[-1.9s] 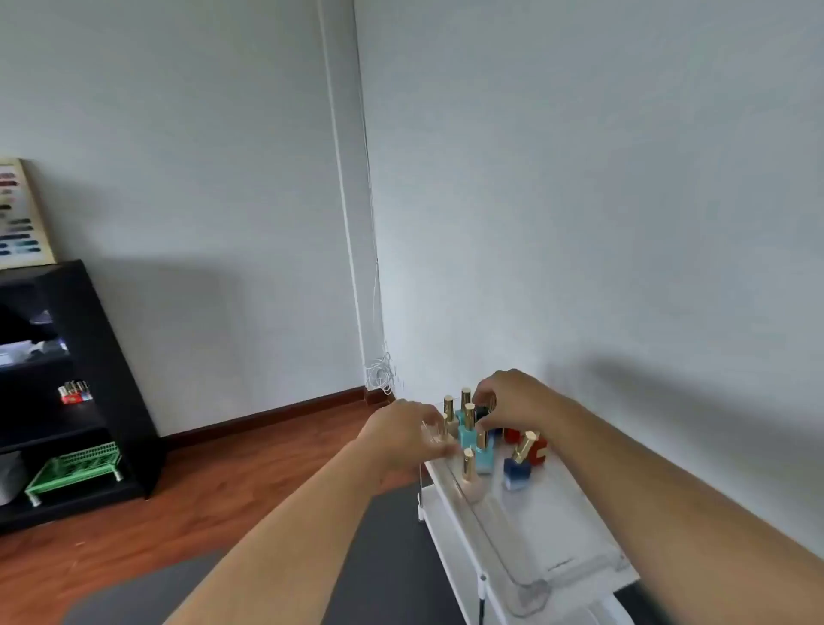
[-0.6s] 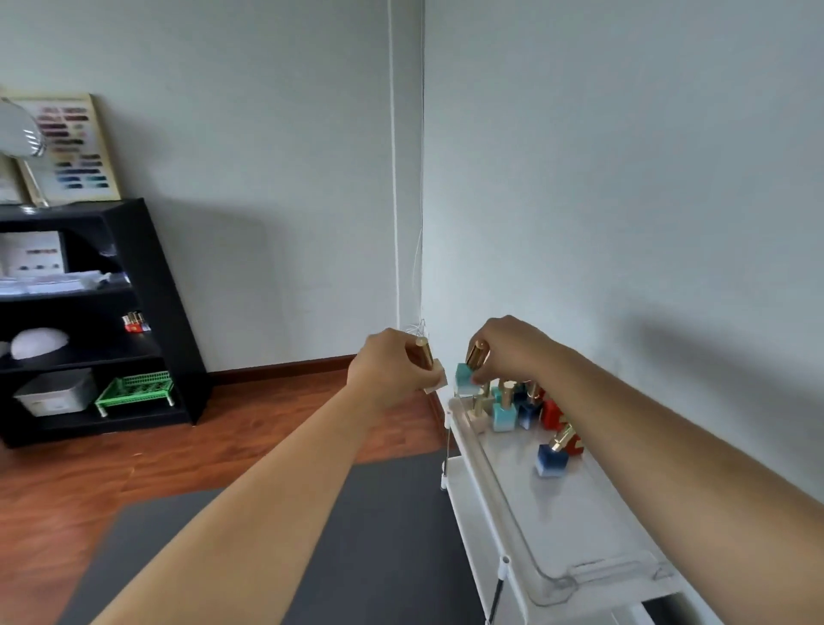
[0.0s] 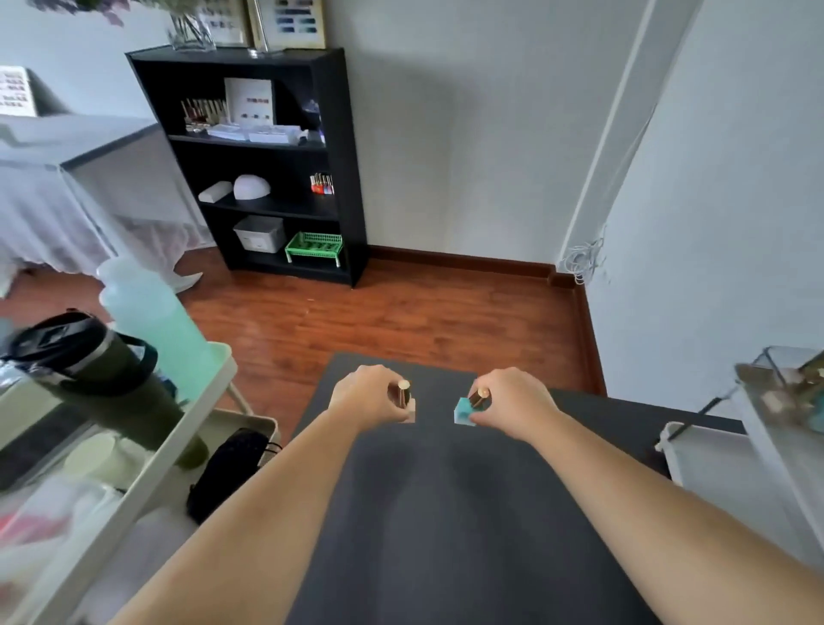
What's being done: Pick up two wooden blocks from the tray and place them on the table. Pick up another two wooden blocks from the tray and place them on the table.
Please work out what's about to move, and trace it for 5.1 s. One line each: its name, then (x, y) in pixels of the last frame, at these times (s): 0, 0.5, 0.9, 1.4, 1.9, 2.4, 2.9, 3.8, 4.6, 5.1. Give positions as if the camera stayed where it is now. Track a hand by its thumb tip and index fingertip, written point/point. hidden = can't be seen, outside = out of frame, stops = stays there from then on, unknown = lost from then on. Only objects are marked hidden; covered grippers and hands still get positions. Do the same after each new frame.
beige nail polish bottle: (407, 403) (392, 430) stops
turquoise nail polish bottle: (467, 407) (442, 435) stops
dark blue nail polish bottle: outside outside outside outside outside outside outside (512, 457) (504, 481) (504, 481)
red nail polish bottle: outside outside outside outside outside outside outside (568, 469) (565, 493) (565, 493)
left hand: (409, 410)/(400, 408) (393, 436)/(392, 428) (396, 420)/(398, 393) (721, 326)/(722, 301) outside outside outside (522, 470)/(513, 458) (529, 472)/(521, 436) (370, 449)/(360, 429)
right hand: (475, 415)/(470, 403) (456, 438)/(453, 436) (469, 429)/(468, 400) outside outside outside outside (563, 480)/(568, 465) (589, 459)/(577, 417) (425, 432)/(418, 415)

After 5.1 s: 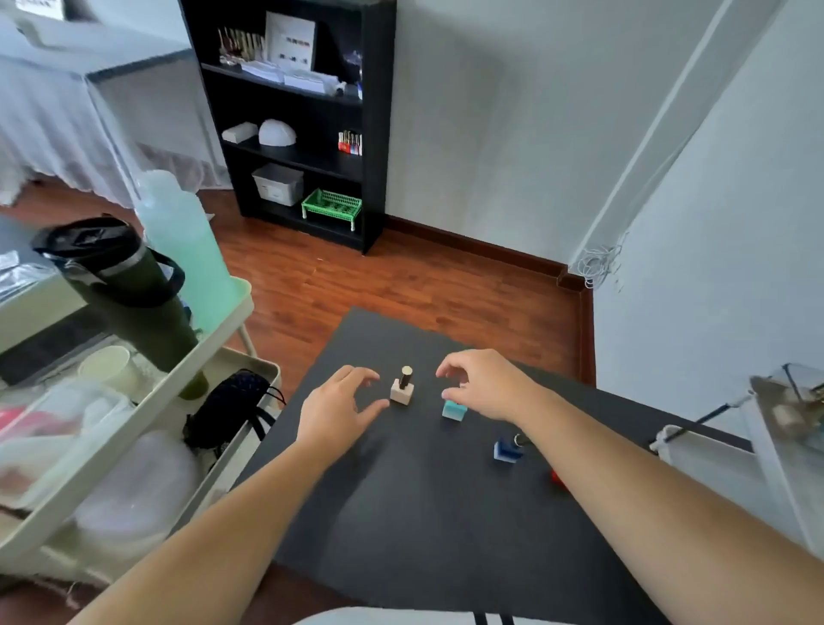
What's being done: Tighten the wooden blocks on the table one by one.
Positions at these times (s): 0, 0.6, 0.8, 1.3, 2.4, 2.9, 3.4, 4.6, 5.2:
left hand: (384, 401)/(377, 381) (398, 406)/(401, 388) (401, 408)/(399, 397) (400, 410)/(397, 399) (399, 411)/(398, 400) (399, 410)/(397, 402) (399, 411)/(399, 401) (452, 414)/(445, 388) (453, 417)/(450, 402)
right hand: (443, 391)/(436, 375) (411, 375)/(401, 374) (401, 381)/(412, 379) (401, 384)/(396, 376) (398, 375)/(413, 379) (399, 390)/(392, 374) (400, 388)/(401, 383) (464, 393)/(447, 383) (454, 396)/(458, 379)

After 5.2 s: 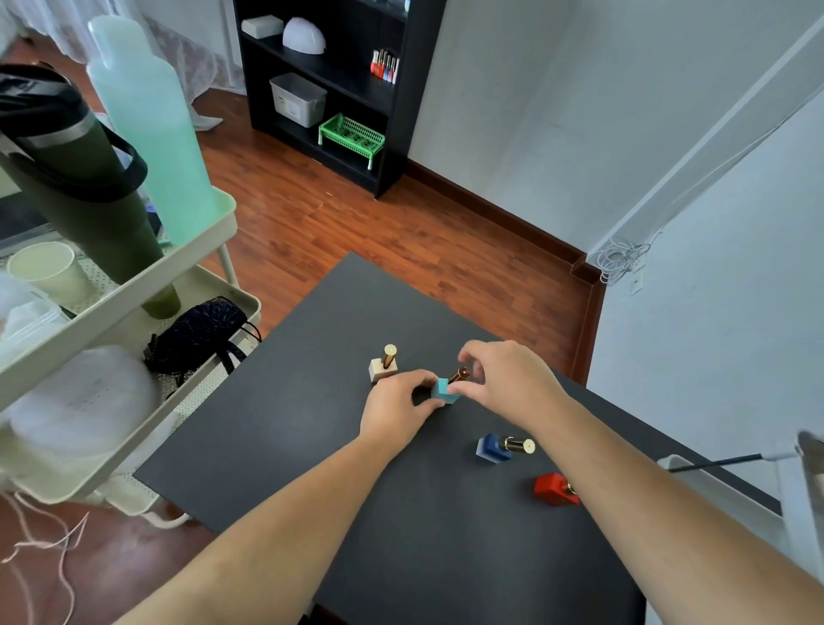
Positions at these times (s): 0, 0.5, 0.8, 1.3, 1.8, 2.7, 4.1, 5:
left hand: (440, 401)/(441, 384) (439, 400)/(440, 383) (440, 401)/(440, 384) (439, 400)/(440, 383) (438, 400)/(439, 380) (485, 463)/(490, 427) (483, 454)/(490, 432) (483, 454)/(492, 433)
right hand: (447, 381)/(456, 362) (449, 375)/(466, 375) (451, 376)/(467, 376) (455, 380)/(446, 363) (455, 376)/(453, 366) (533, 456)/(516, 433) (503, 440)/(504, 416) (504, 444)/(514, 418)

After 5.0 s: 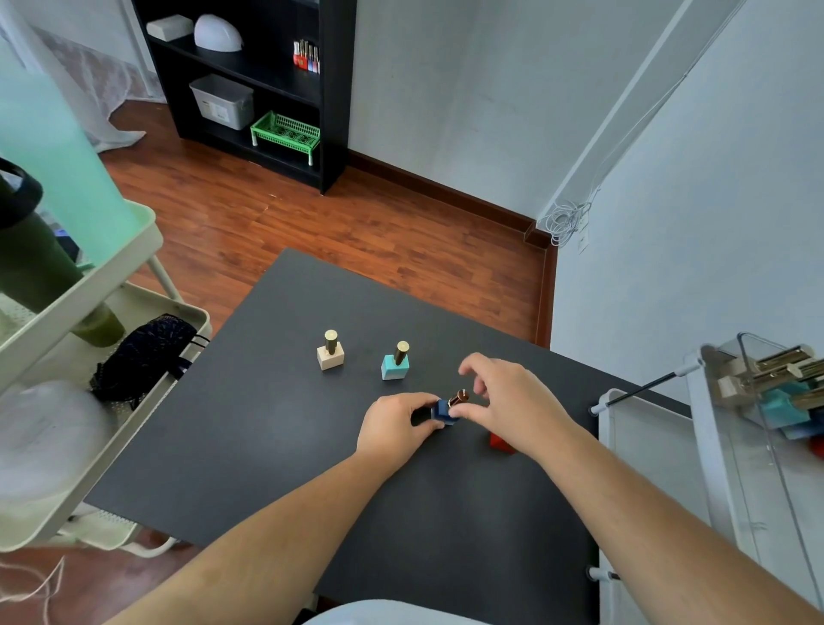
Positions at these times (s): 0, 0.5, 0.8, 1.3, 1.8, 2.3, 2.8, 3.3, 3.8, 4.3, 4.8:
left hand: (438, 420)/(444, 398) (439, 421)/(445, 399) (436, 418)/(443, 401) (438, 422)/(428, 384) (492, 465)/(489, 414) (498, 446)/(507, 428) (497, 447)/(506, 428) (497, 447)/(506, 428) (493, 447)/(505, 430) (438, 458)/(431, 430) (448, 418)/(448, 401)
right hand: (449, 405)/(457, 380) (453, 404)/(445, 383) (454, 395)/(450, 389) (460, 396)/(451, 356) (535, 435)/(518, 404) (520, 435)/(527, 406) (519, 429)/(535, 427) (518, 432)/(516, 411) (521, 425)/(523, 419) (507, 462)/(528, 430) (495, 448)/(511, 428)

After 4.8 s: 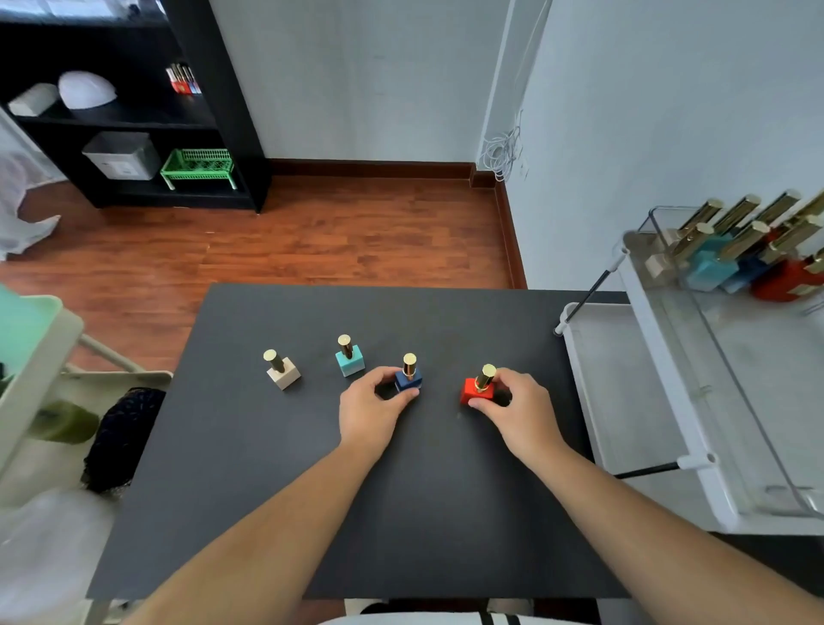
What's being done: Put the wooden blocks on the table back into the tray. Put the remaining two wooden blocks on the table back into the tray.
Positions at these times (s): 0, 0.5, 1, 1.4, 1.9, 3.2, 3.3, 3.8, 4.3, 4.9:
beige nail polish bottle: (282, 371) (282, 371) (282, 371) (282, 371) (282, 371) (282, 371) (282, 368) (295, 313) (601, 203) (716, 287)
turquoise nail polish bottle: (350, 358) (350, 358) (350, 358) (350, 358) (350, 358) (349, 356) (348, 357) (366, 302) (691, 196) (762, 291)
dark blue nail polish bottle: (408, 376) (412, 277) (763, 161) (816, 263) (810, 307) hidden hidden hidden hidden hidden
red nail polish bottle: (479, 388) (496, 306) outside outside outside hidden hidden hidden outside outside
left hand: (417, 390)/(410, 374) (421, 297)/(414, 279) (744, 203)/(740, 178) (784, 291)/(767, 287) (779, 327)/(762, 313) (281, 385)/(266, 350) (289, 385)/(278, 360) (301, 322)/(285, 323) (614, 217)/(593, 212) (739, 299)/(722, 293)
right hand: (470, 401)/(480, 377) (480, 320)/(498, 292) (823, 225)/outside outside (801, 324)/(808, 297) (348, 368)/(346, 337) (345, 366)/(343, 342) (364, 312)/(363, 296) (678, 218)/(690, 195) (755, 309)/(767, 287)

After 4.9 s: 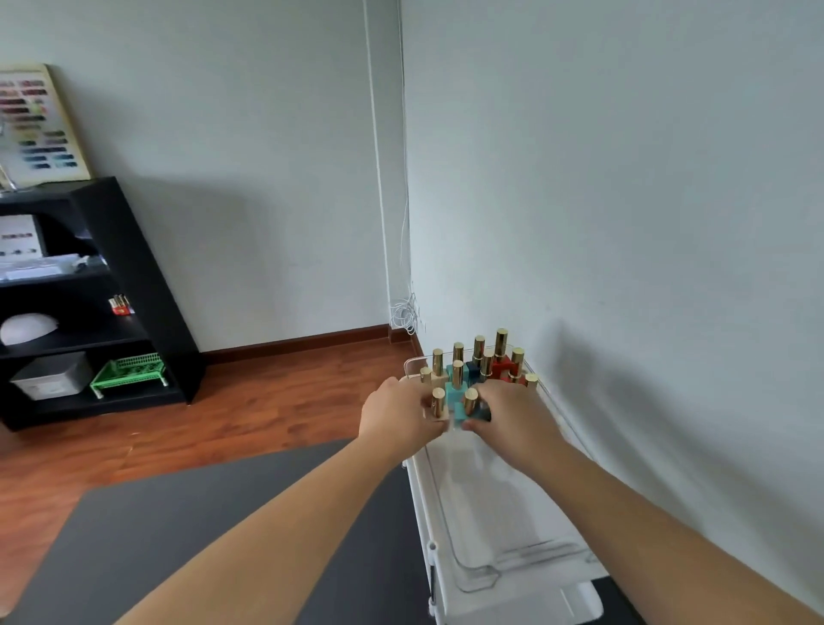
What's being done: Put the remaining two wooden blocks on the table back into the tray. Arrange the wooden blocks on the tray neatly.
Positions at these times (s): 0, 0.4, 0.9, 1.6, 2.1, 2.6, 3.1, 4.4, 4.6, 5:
beige nail polish bottle: (438, 410) (439, 425) stops
turquoise nail polish bottle: (463, 407) (463, 425) stops
beige nail polish bottle: (426, 378) (426, 378) (426, 378) (426, 378) (426, 378) (426, 378) (426, 378) (444, 388) (444, 386) (449, 392)
left hand: (450, 416)/(439, 414) (445, 437)/(436, 424) (441, 423)/(430, 415) (486, 358)/(480, 344) (487, 357)/(489, 347) (486, 351)/(491, 343) (450, 331)/(449, 321) (443, 362)/(445, 356) (445, 361)/(446, 351) (478, 355)/(475, 343)
right hand: (457, 421)/(465, 404) (452, 433)/(455, 408) (462, 422)/(456, 380) (525, 355)/(520, 337) (517, 364)/(506, 350) (511, 352)/(507, 337) (489, 337)/(483, 323) (467, 360)/(457, 357) (466, 357)/(459, 350) (514, 350)/(508, 344)

